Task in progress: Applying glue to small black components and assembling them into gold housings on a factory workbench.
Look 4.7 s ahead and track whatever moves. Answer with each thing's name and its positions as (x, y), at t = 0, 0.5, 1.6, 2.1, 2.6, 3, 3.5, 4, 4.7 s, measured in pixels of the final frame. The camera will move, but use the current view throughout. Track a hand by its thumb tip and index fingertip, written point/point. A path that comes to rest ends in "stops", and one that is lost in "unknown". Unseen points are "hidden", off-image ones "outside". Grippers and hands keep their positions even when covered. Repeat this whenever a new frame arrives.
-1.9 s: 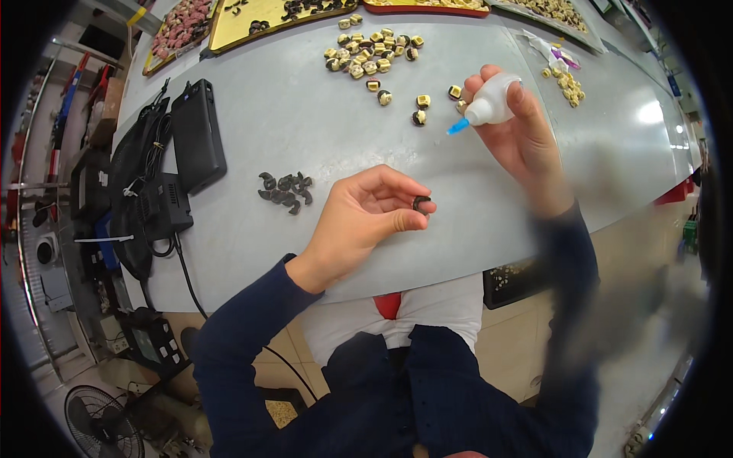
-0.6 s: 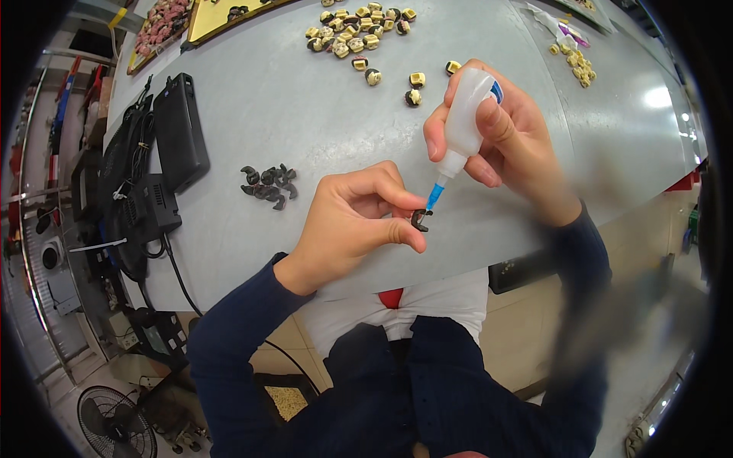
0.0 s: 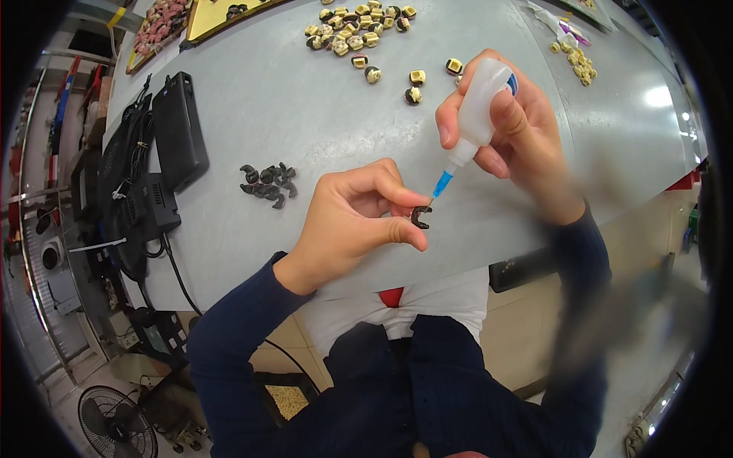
glue bottle with blue nozzle: (480, 110) (481, 111) (502, 42) stops
black C-shaped component: (419, 216) (418, 215) (394, 190) (393, 180) (391, 180) (379, 175) (380, 173) (397, 169) (399, 174)
gold housing: hidden hidden hidden (567, 64) (580, 43) (574, 31) (473, 119) (441, 154) (406, 175)
left hand: (422, 238)/(423, 208) (423, 238)/(422, 207) (402, 209)/(398, 188) (400, 199)/(396, 179) (400, 200)/(397, 178) (393, 193)/(384, 172) (390, 192)/(382, 170) (405, 190)/(396, 162) (408, 198)/(405, 169)
right hand: (513, 85)/(461, 93) (515, 92)/(464, 90) (530, 37)/(547, 29) (566, 66)/(574, 63) (580, 48)/(583, 45) (577, 42)/(580, 23) (486, 122)/(464, 103) (443, 173)/(446, 145) (418, 197)/(423, 182)

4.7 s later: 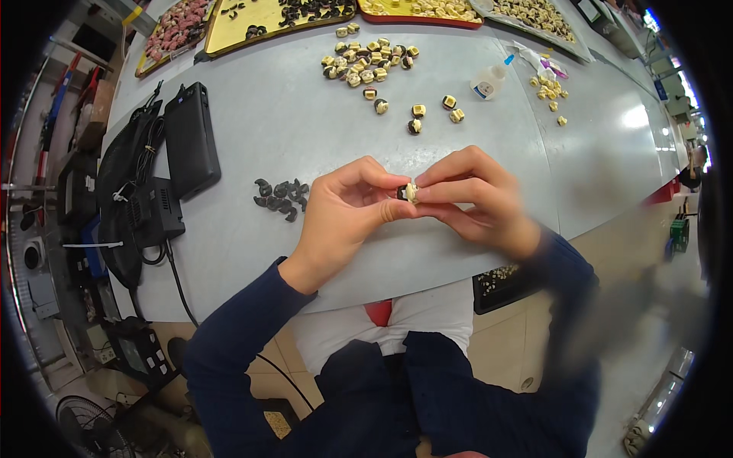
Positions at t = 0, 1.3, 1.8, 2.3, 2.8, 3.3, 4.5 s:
glue bottle with blue nozzle: (489, 82) (489, 82) (489, 82) (489, 82) (489, 82) (489, 82) (489, 136)
black C-shaped component: (403, 192) (440, 122) (432, 119) (424, 111) (411, 107) (413, 85) (413, 85)
gold housing: (411, 192) (444, 120) (434, 117) (422, 110) (409, 106) (410, 85) (410, 85)
black C-shaped component: hidden hidden hidden hidden (321, 171) hidden (417, 221)
left hand: (412, 212)/(410, 187) (307, 196)/(300, 180) (308, 167)/(302, 156) (309, 165)/(307, 159) (324, 173)/(325, 160) (345, 176)/(356, 164) (414, 237)/(421, 210)
right hand: (420, 212)/(426, 198) (446, 126)/(432, 110) (447, 124)/(431, 114) (437, 120)/(430, 107) (433, 133)/(422, 102) (503, 89)/(552, 75) (514, 143)/(478, 113)

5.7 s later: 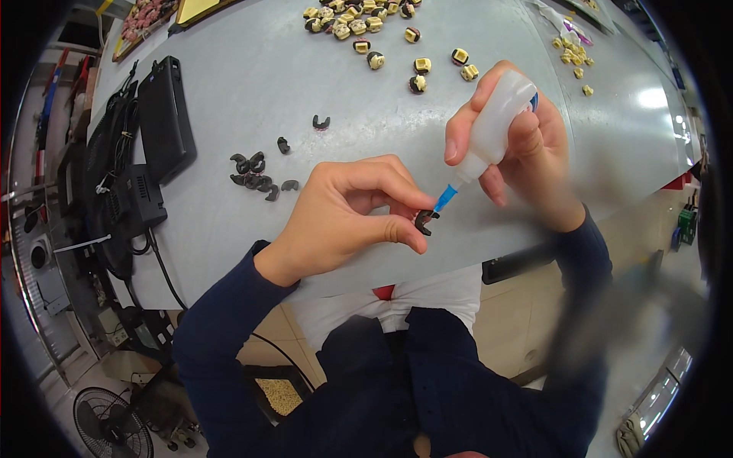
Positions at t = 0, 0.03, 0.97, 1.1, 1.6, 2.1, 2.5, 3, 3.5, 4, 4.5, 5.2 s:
glue bottle with blue nozzle: (495, 124) (495, 124) (503, 119) (500, 119) (506, 118) (536, 28) (524, 39) stops
black C-shaped component: (425, 221) (425, 221) (423, 219) (423, 219) (420, 206) (416, 192) (403, 178) (400, 159) (381, 143) (393, 160) (392, 166) (419, 84)
gold housing: hidden hidden hidden hidden hidden hidden hidden (573, 43) (454, 102) (408, 157) (404, 165) (430, 80)
right hand: (543, 114)/(472, 104) (544, 114)/(473, 104) (549, 108)/(483, 102) (546, 108)/(482, 102) (551, 104)/(488, 98) (524, 34)/(539, 23) (559, 33)/(569, 32) (568, 44)/(579, 55) (466, 107)/(460, 83) (420, 156)/(408, 146) (416, 164)/(396, 138) (437, 91)/(421, 67)

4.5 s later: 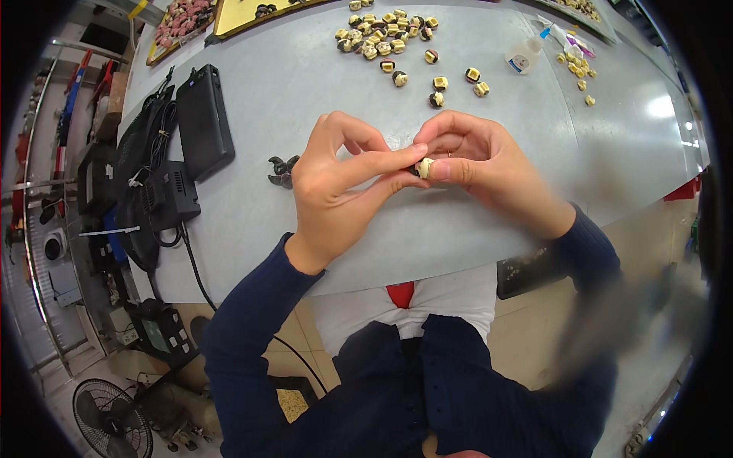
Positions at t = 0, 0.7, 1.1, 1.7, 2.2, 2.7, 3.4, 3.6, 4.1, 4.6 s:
glue bottle with blue nozzle: (523, 56) (523, 56) (523, 56) (503, 52) (501, 93) (549, 60) (522, 51) (521, 52) (466, 28) (466, 28)
black C-shaped component: (415, 169) (437, 99) (415, 84) stops
gold housing: (425, 168) (446, 96) (416, 81) stops
black C-shaped component: hidden (359, 133) (371, 124) (405, 155) (422, 175) (417, 170) (423, 185) (418, 186) (424, 181) (421, 179)
left hand: (404, 179)/(412, 143) (364, 143)/(356, 131) (375, 137)/(370, 130) (409, 167)/(407, 138) (425, 188)/(417, 145) (417, 182)/(416, 143) (423, 197)/(432, 164) (417, 196)/(426, 165) (424, 193)/(432, 160) (423, 192)/(432, 159)
right hand: (435, 166)/(418, 145) (453, 105)/(438, 85) (528, 52)/(563, 41) (521, 54)/(497, 37) (539, 67)/(492, 73) (581, 56)/(546, 41) (518, 46)/(530, 31) (508, 51)/(540, 32) (525, 47)/(531, 20) (575, 46)/(508, 20)

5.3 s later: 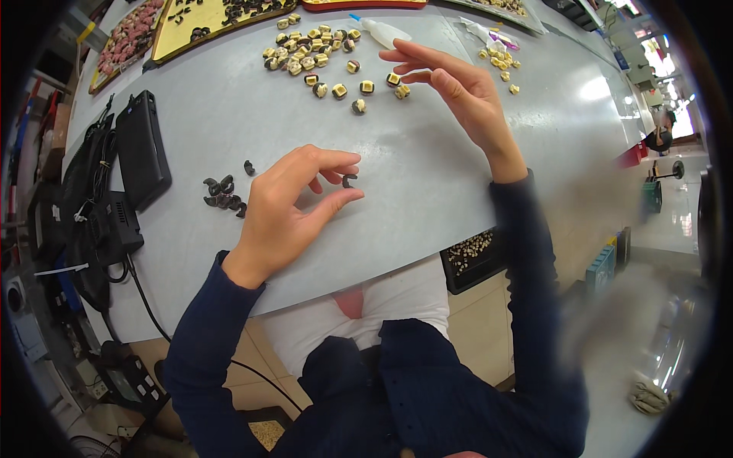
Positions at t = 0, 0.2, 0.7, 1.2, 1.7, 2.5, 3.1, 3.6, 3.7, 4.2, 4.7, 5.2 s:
assembled gold and black bead: (402, 92) (402, 92) (402, 92) (402, 95) (435, 76) (409, 92) (373, 111) stops
right hand: (443, 74)/(400, 48) (452, 72)/(398, 54) (441, 55)/(415, 30) (409, 104)/(401, 88) (436, 83)/(419, 66) (408, 106)/(399, 82) (388, 106)/(403, 90) (388, 106)/(432, 105) (391, 106)/(436, 104) (386, 101)/(430, 103) (394, 91)/(438, 101) (395, 94)/(429, 89)

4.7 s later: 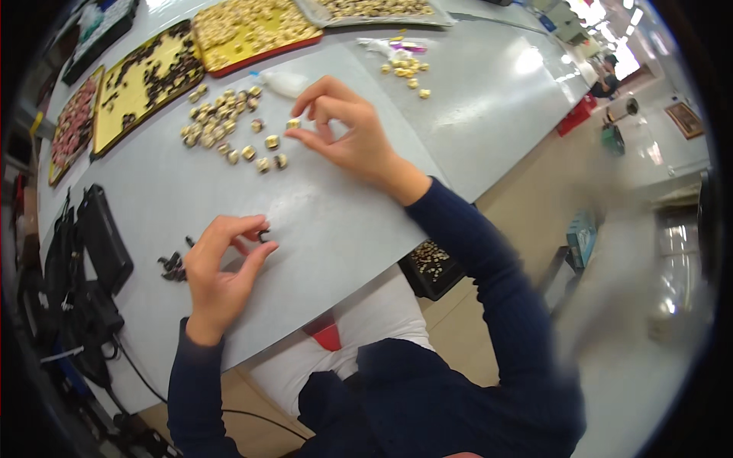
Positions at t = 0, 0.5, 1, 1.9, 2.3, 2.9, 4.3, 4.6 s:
glue bottle with blue nozzle: (286, 84) (286, 84) (287, 81) (295, 124) (271, 167) (268, 169) (274, 162) (278, 157)
black C-shaped component: (263, 236) (265, 235) (257, 220) (276, 256) stops
left hand: (266, 244)/(259, 221) (272, 243)/(265, 219) (260, 233)/(254, 213) (290, 275)/(264, 224) (289, 282)/(263, 222) stops
right hand: (294, 139)/(336, 136) (297, 141)/(325, 127) (286, 93)/(289, 54) (326, 76)/(281, 112) (276, 133)/(261, 155) (279, 135)/(260, 156) (280, 137)/(269, 152) (284, 129)/(269, 150)

